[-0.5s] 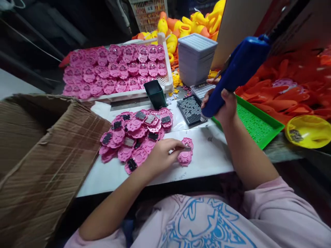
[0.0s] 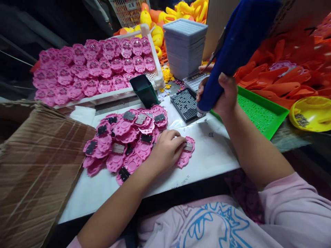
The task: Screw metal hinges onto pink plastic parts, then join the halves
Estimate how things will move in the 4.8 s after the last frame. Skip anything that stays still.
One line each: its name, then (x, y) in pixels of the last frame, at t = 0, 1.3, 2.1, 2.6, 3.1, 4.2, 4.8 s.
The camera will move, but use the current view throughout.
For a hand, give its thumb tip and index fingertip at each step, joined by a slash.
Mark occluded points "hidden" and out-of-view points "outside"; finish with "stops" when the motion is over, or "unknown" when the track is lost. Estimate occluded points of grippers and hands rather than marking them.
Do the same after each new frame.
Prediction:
blue electric screwdriver: (235, 52) (220, 77) (217, 79) (216, 80) (215, 79) (217, 33) (208, 52)
left hand: (184, 144)/(186, 142) (185, 150)/(192, 149) (184, 151)/(190, 149) (184, 151)/(189, 150) (185, 150)/(188, 151) (185, 148)/(186, 150) (185, 147)/(188, 148)
right hand: (219, 75)/(204, 71) (220, 72)/(202, 72) (220, 72)/(203, 72) (220, 73)/(205, 72) (221, 74)/(205, 74) (207, 51)/(196, 52) (204, 56)/(195, 58)

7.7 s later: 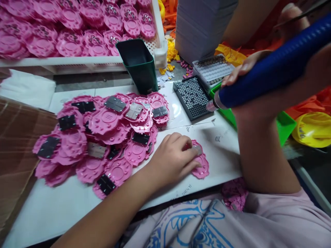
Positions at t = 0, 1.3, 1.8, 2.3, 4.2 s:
blue electric screwdriver: (277, 68) (269, 62) (238, 101) (244, 99) (250, 103)
pink plastic part: (199, 160) (192, 148) (190, 146) (191, 148) (191, 151)
silver metal hinge: (197, 149) (190, 139) (187, 137) (187, 140) (192, 142)
left hand: (198, 160)/(197, 153) (198, 165)/(189, 140) (196, 163)/(188, 139) (186, 148)/(184, 132) (193, 165)/(192, 140)
right hand: outside/(293, 11) (325, 26)/(280, 27) (304, 58)/(230, 64) (290, 74)/(242, 56) outside/(245, 64)

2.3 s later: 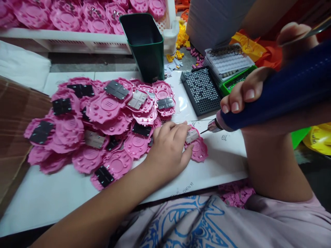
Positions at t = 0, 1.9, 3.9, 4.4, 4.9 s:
blue electric screwdriver: (279, 92) (285, 98) hidden hidden hidden
silver metal hinge: (192, 136) (197, 138) (199, 139) stops
left hand: (191, 144)/(189, 127) (197, 163)/(197, 136) (196, 150)/(191, 134) (196, 150)/(191, 132) (195, 150)/(192, 135)

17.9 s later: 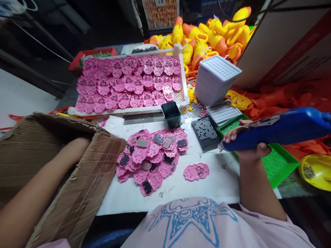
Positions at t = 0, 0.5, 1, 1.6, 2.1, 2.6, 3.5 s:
blue electric screwdriver: (277, 131) (267, 131) (277, 131) (243, 142) (268, 133) (270, 131) (240, 148)
silver metal hinge: hidden hidden hidden hidden (112, 167) (200, 174) (203, 171)
right hand: (265, 145)/(242, 129) (259, 147)/(238, 126) (259, 146)/(239, 125) (256, 146)/(238, 126) (256, 147)/(241, 129) (255, 148)/(237, 134) (256, 156)/(235, 136)

